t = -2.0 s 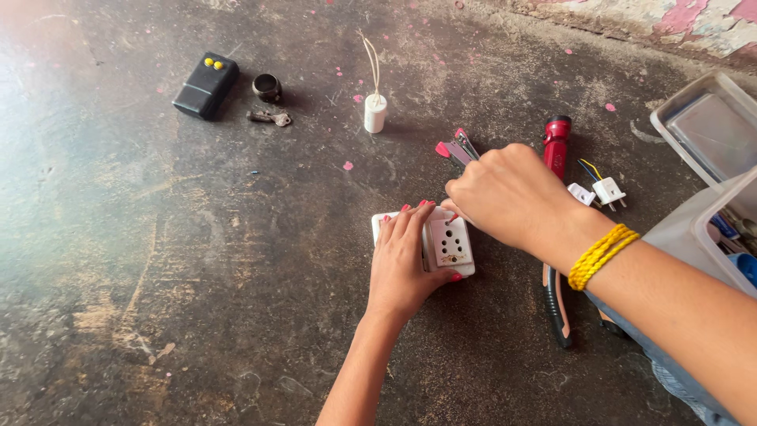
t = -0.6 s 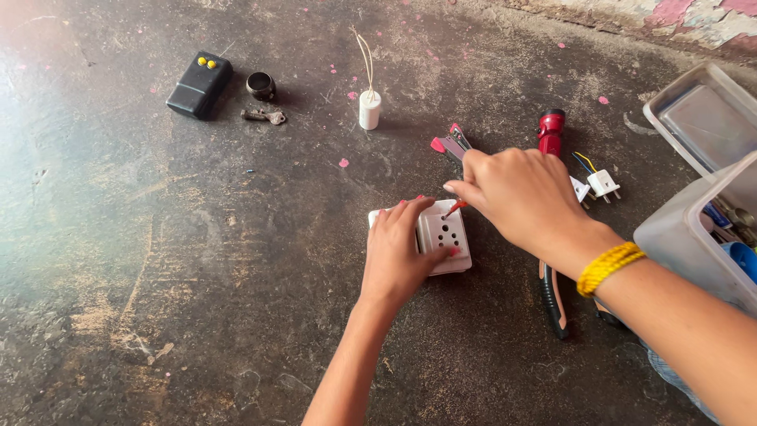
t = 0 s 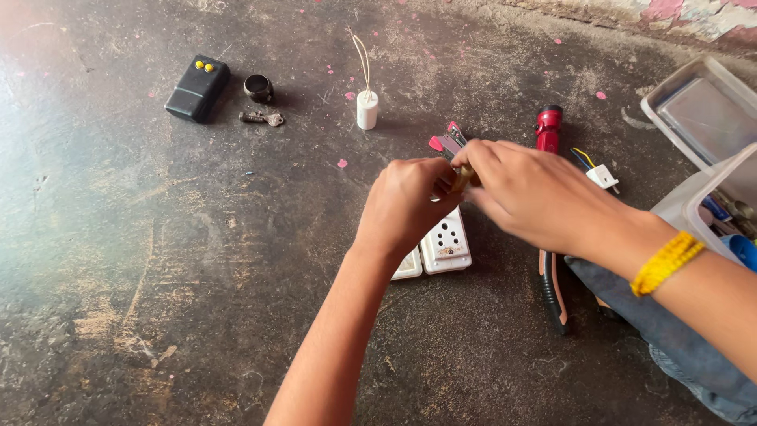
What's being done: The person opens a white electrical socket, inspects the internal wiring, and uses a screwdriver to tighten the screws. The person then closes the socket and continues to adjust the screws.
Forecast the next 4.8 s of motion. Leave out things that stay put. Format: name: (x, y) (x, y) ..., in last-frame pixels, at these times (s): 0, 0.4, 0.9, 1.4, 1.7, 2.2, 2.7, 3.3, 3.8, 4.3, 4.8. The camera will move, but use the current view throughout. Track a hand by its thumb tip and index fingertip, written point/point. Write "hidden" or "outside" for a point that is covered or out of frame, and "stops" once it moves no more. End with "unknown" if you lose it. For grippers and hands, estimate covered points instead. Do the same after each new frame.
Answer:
small red and amber tester screwdriver: (461, 178) (462, 188) (455, 186) (465, 192) (460, 203) (461, 205) (457, 205) (458, 207) (456, 207) (454, 206) (463, 210)
left hand: (460, 196)/(452, 188) (473, 209)/(463, 187) (464, 198)/(455, 173) (475, 203)/(467, 186) (448, 259)/(426, 188) (441, 273)/(417, 196) (441, 274)/(418, 196) (441, 274)/(418, 196) (441, 274)/(418, 196) (439, 273)/(417, 196) (452, 260)/(433, 193)
right hand: (471, 190)/(469, 164) (468, 196)/(494, 186) (476, 196)/(468, 172) (472, 196)/(494, 186) (469, 196)/(486, 183) (468, 195)/(479, 190) (466, 197)/(475, 189) (466, 202)/(476, 192) (465, 201)/(477, 191) (486, 202)/(470, 189) (468, 207)/(496, 201)

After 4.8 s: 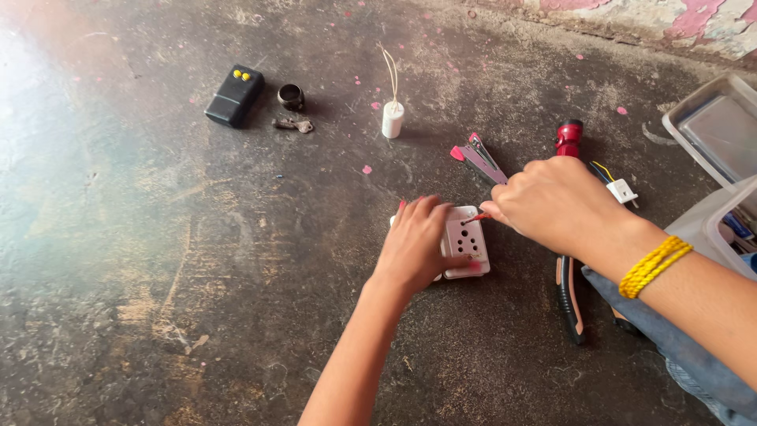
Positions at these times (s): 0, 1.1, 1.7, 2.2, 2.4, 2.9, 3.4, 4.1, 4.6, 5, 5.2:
small red and amber tester screwdriver: (483, 217) (489, 203) (501, 199) (492, 216) (488, 215) (477, 218) (482, 228) (471, 221) (468, 228) (473, 218) (472, 220)
left hand: (471, 264)/(453, 199) (496, 215)/(486, 201) (505, 210)/(513, 192) (472, 274)/(452, 197) (465, 286)/(445, 206) stops
right hand: (488, 213)/(516, 208) (492, 215)/(512, 193) (510, 205)/(531, 191) (502, 223)/(500, 206) (506, 218)/(498, 204) (504, 213)/(492, 213) (489, 231)/(523, 222) (475, 221)/(483, 206) (466, 217)/(482, 211) (479, 213)/(485, 204) (477, 212)/(484, 205)

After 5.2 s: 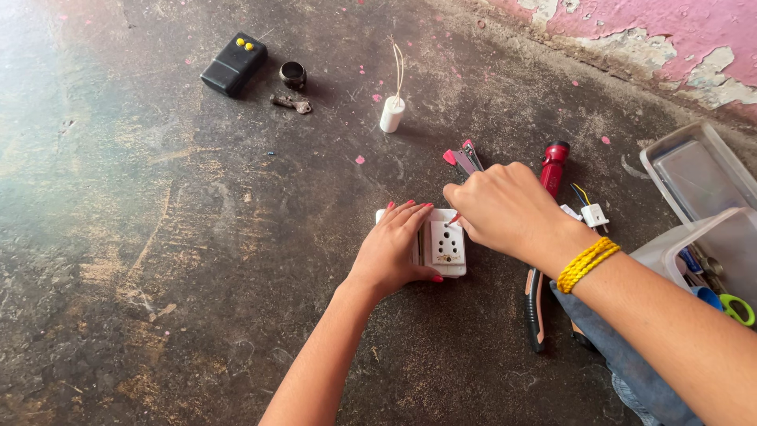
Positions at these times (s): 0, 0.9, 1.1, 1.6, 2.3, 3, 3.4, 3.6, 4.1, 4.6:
small red and amber tester screwdriver: (457, 218) (466, 219) (468, 223) (486, 219) (468, 226) (456, 219) (467, 219) (460, 219) stops
right hand: (462, 211)/(470, 205) (467, 206)/(495, 216) (473, 208)/(504, 225) (497, 232)/(487, 215) (490, 233)/(478, 224) (456, 213)/(469, 209) (469, 225)/(474, 209) (466, 221)/(474, 210) (462, 215)/(488, 221) (459, 211)/(456, 210)

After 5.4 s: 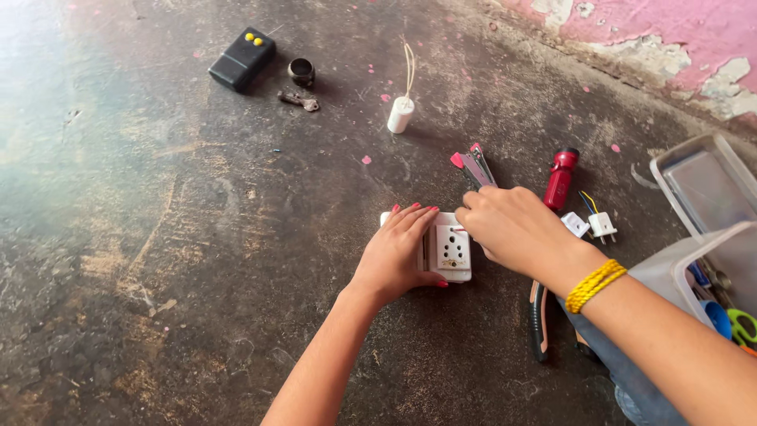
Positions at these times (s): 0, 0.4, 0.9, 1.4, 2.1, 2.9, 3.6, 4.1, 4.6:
small red and amber tester screwdriver: (462, 228) (465, 230) (486, 241) (482, 234) (470, 228) (462, 227) (471, 225) (491, 266) (464, 265)
right hand: (484, 228)/(475, 225) (473, 227)/(489, 232) (479, 249)/(485, 237) (482, 241)/(483, 228) (475, 231)/(476, 226) (470, 214)/(473, 212) (475, 225)/(492, 226) (497, 277)/(493, 260) (495, 272)/(478, 262)

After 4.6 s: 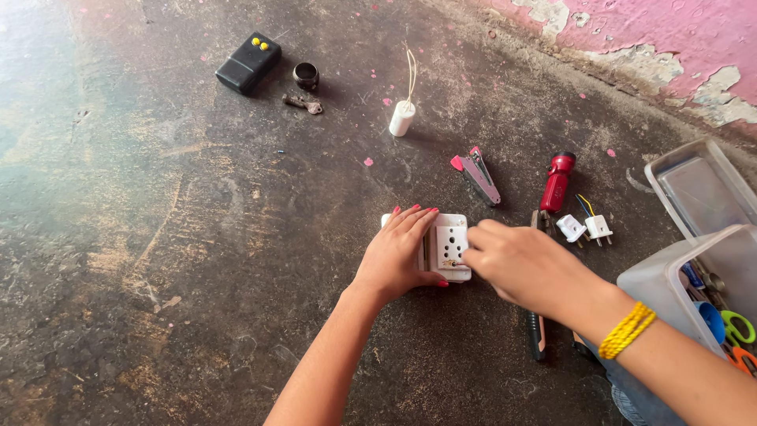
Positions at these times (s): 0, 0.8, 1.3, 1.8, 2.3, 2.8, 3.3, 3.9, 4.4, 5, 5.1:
small red and amber tester screwdriver: (464, 263) (463, 262) (460, 260) (466, 260) (472, 256) (481, 250) (491, 254) (505, 257) (484, 253) stops
left hand: (442, 286)/(435, 208) (462, 281)/(445, 228) (457, 273)/(454, 257) (461, 263)/(450, 261) (480, 270)/(467, 258) (480, 270)/(475, 252) (493, 260)/(491, 230) (511, 258)/(500, 236) (488, 267)/(488, 249) stops
right hand: (494, 270)/(477, 260) (473, 245)/(474, 235) (476, 256)/(482, 251) (502, 269)/(481, 256) (487, 254)/(498, 256) (489, 261)/(506, 247) (511, 268)/(500, 236) (520, 271)/(528, 242) (494, 260)/(511, 245) (502, 257)/(521, 259) (495, 261)/(521, 262)

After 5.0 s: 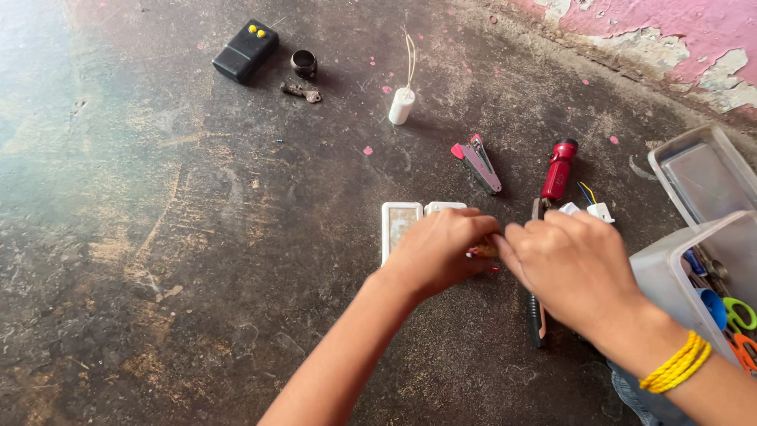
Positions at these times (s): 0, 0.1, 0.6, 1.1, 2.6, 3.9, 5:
left hand: (493, 259)/(485, 239) (493, 258)/(487, 241) (493, 273)/(487, 241) (475, 264)/(478, 226) (443, 275)/(433, 212) (444, 275)/(433, 211) (490, 258)/(487, 240)

